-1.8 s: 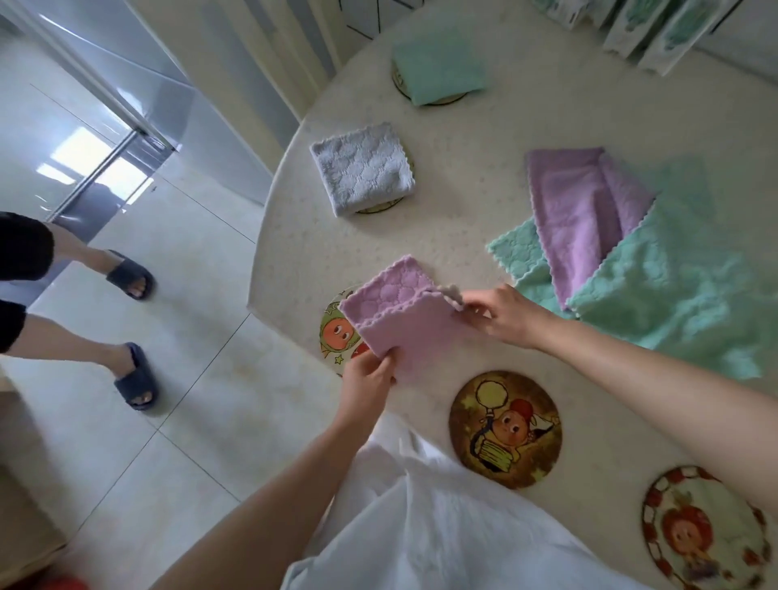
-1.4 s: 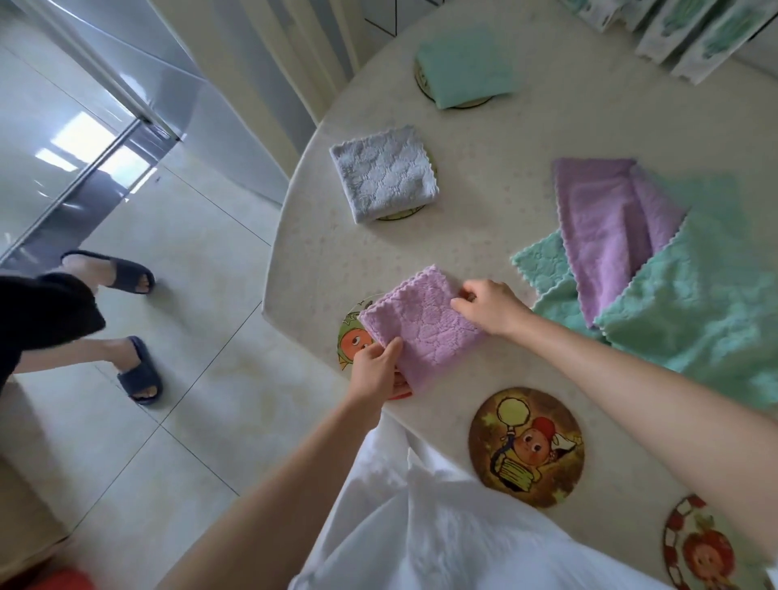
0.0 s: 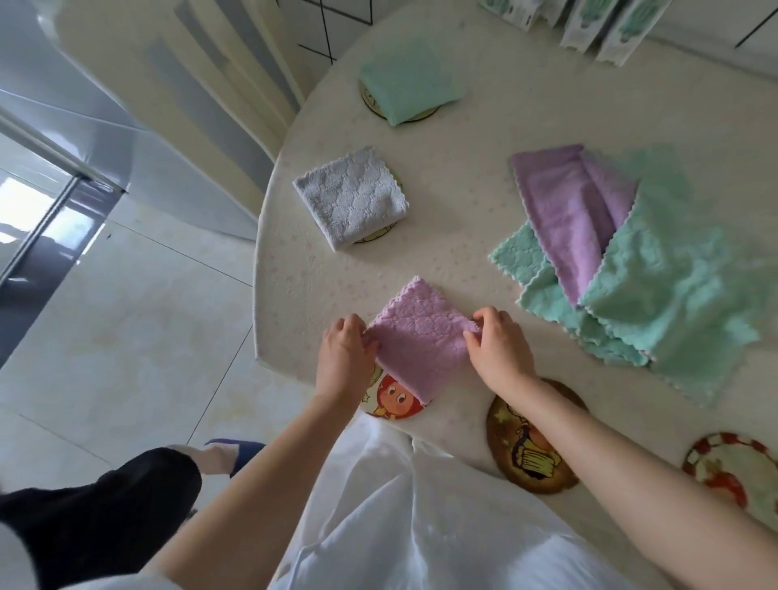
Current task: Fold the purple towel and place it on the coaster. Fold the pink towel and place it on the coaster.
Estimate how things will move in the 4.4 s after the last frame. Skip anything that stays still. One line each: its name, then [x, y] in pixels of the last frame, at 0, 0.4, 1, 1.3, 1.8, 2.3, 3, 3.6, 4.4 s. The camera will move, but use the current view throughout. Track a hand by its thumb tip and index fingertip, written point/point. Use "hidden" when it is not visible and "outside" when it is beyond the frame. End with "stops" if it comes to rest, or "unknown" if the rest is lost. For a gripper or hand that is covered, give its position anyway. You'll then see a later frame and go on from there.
purple towel: [421, 338] [419, 339] [385, 365] [390, 367] [489, 404] stops
pink and green towel: [675, 286] [675, 286] [675, 286] [675, 286] [675, 286] [675, 286] [694, 259] [748, 249] [764, 418]
left hand: [371, 337]/[364, 334] [370, 335]/[371, 332] [340, 343]/[335, 332] [337, 340]/[339, 326] [482, 344]/[485, 333] [622, 376]/[634, 361] [634, 302]/[642, 289] [694, 215]/[717, 205] [684, 458]/[715, 441]
right hand: [470, 331]/[479, 323] [470, 335]/[479, 347] [433, 378]/[439, 383] [444, 378]/[450, 376] [588, 401]/[586, 395] [717, 414]/[700, 388] outside outside outside

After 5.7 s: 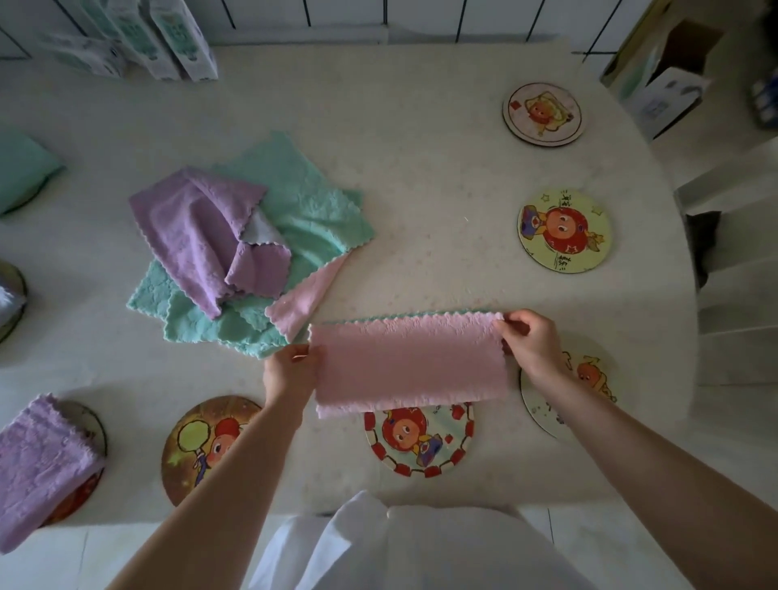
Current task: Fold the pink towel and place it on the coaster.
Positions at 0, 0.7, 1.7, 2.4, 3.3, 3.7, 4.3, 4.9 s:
pink and green towel: [410, 362] [410, 358] [408, 356] [415, 367] [407, 403] [391, 379] [388, 376] [387, 372]
left hand: [317, 348]/[319, 350] [319, 360]/[302, 349] [342, 458]/[335, 406] [350, 437]/[336, 386] [402, 474]/[424, 437] [373, 398]/[379, 404] [342, 372]/[346, 374] [331, 353]/[321, 356]
right hand: [495, 320]/[500, 322] [500, 326]/[505, 304] [518, 440]/[493, 403] [506, 425]/[487, 420] [510, 422]/[447, 406] [451, 400]/[440, 389] [408, 337]/[420, 345] [404, 322]/[424, 330]

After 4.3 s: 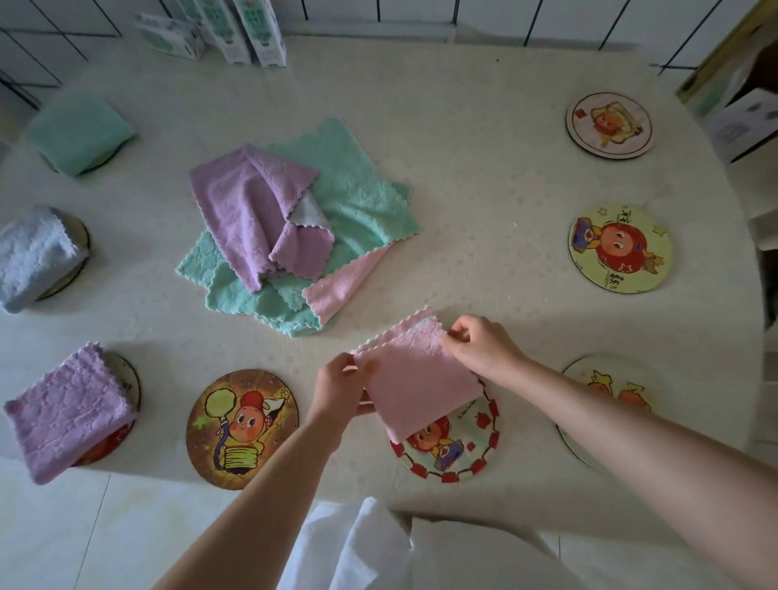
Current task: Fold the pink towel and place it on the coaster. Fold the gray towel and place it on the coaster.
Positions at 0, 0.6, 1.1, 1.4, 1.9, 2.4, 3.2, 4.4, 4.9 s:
pink and green towel: [416, 373] [415, 369] [417, 370] [420, 369] [336, 400] [223, 424] [231, 429] stops
gray and purple towel: [258, 213] [258, 213] [258, 213] [258, 213] [258, 213] [258, 213] [258, 213] [252, 140] [391, 110]
left hand: [371, 362]/[374, 365] [362, 342]/[352, 343] [374, 358]/[361, 352] [388, 356]/[380, 338] [277, 394]/[279, 386] [169, 433]/[168, 424] [201, 335]/[205, 330] [134, 139]/[163, 132] [253, 94]/[273, 72]
right hand: [442, 337]/[453, 346] [439, 321]/[458, 331] [456, 371]/[478, 373] [464, 376]/[472, 359] [400, 403]/[399, 402] [283, 416]/[284, 414] [317, 318]/[318, 326] [324, 109]/[333, 109] [518, 69]/[519, 64]

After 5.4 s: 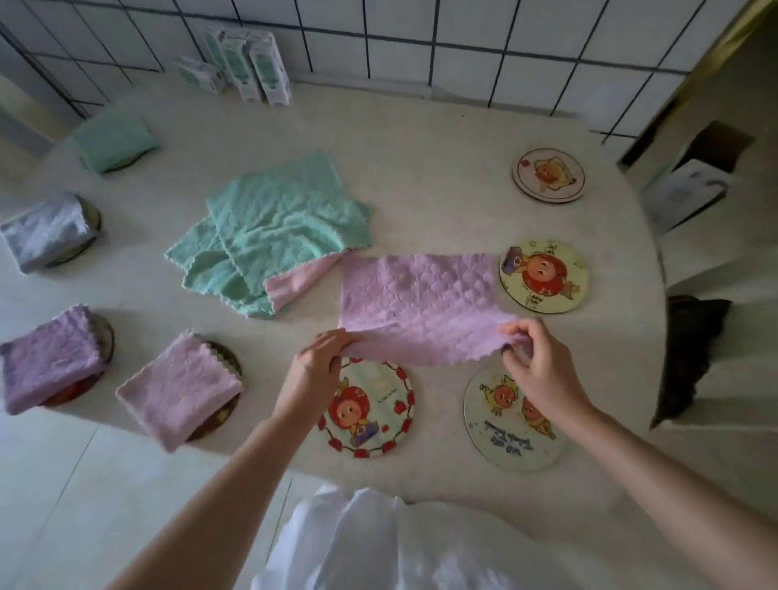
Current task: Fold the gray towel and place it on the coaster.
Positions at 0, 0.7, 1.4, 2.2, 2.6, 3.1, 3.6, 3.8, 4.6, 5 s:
gray and purple towel: [423, 307] [423, 367] [425, 334] [425, 329] [426, 322] [424, 327] [424, 328] [424, 328] [411, 369] [405, 370]
left hand: [340, 353]/[358, 334] [334, 425]/[356, 410] [353, 305]/[356, 303] [347, 295]/[349, 297] [365, 319]/[360, 298] [394, 398]/[391, 352] [358, 391]/[356, 354] [352, 389]/[354, 351] [405, 435]/[425, 403] [386, 410]/[399, 405]
right hand: [504, 352]/[506, 336] [525, 446]/[504, 423] [506, 308]/[506, 309] [504, 301]/[510, 305] [499, 318]/[507, 294] [506, 401]/[469, 354] [520, 404]/[489, 366] [514, 386]/[487, 363] [466, 383]/[434, 366] [464, 424]/[437, 388]

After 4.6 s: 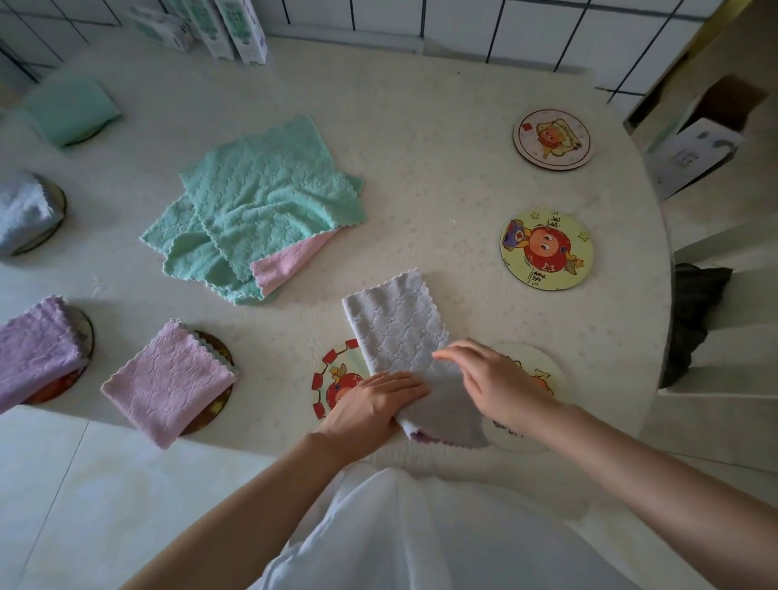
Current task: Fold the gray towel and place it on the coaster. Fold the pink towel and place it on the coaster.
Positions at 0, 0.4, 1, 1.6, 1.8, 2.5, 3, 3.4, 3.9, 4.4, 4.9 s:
gray and purple towel: [410, 353] [403, 353] [397, 333] [395, 329] [394, 329] [398, 332] [399, 330] [370, 376] [372, 395] stops
left hand: [406, 420]/[426, 388] [386, 396]/[399, 390] [369, 319]/[380, 341] [354, 300]/[354, 307] [343, 295]/[337, 300] [360, 320]/[353, 293] [358, 305]/[359, 293] [321, 369]/[318, 356] [293, 355]/[298, 347] [274, 240]/[274, 234] [286, 259]/[277, 248]
right hand: [468, 367]/[435, 351] [466, 407]/[438, 372] [426, 303]/[436, 320] [420, 286]/[430, 289] [424, 286]/[434, 286] [447, 344]/[448, 324] [441, 341]/[447, 349] [413, 369]/[418, 369] [420, 368]/[430, 370] [358, 237]/[361, 233] [354, 219]/[337, 216]

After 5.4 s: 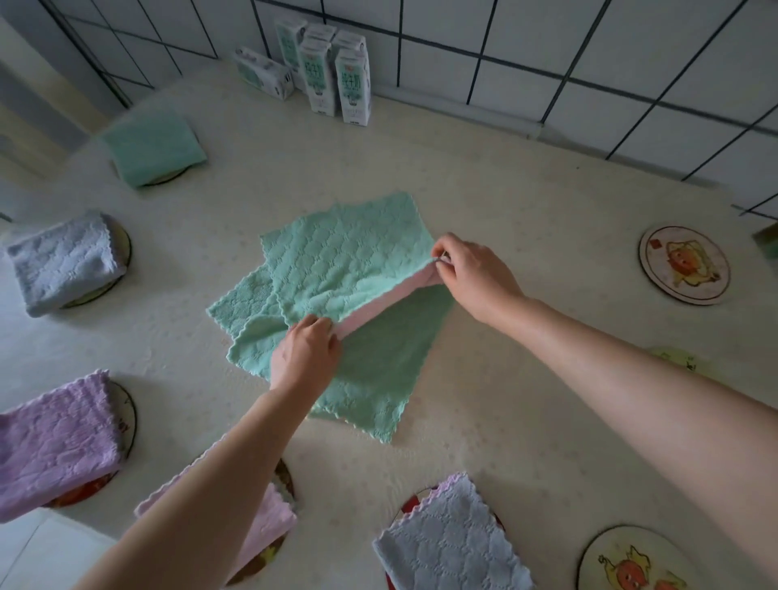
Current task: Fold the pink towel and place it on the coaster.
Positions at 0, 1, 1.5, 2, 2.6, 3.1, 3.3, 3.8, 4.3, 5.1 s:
pink and green towel: [349, 259] [621, 397] [638, 514] [615, 460] [592, 440] [595, 442] [590, 427] [599, 419] [595, 421] [598, 498]
left hand: [331, 333]/[328, 340] [539, 461]/[558, 442] outside [526, 456]/[537, 467] [508, 412]/[502, 410] [521, 415]/[517, 420] [517, 388]/[507, 387] [610, 523]/[610, 466] [542, 507]/[507, 450] [615, 581]/[626, 548]
right hand: [440, 259]/[438, 255] [772, 482]/[771, 456] outside [745, 438]/[736, 439] [696, 400]/[695, 401] [684, 399]/[692, 405] [696, 403]/[702, 407] [687, 507]/[639, 467] [708, 526]/[674, 487] [697, 584]/[667, 558]

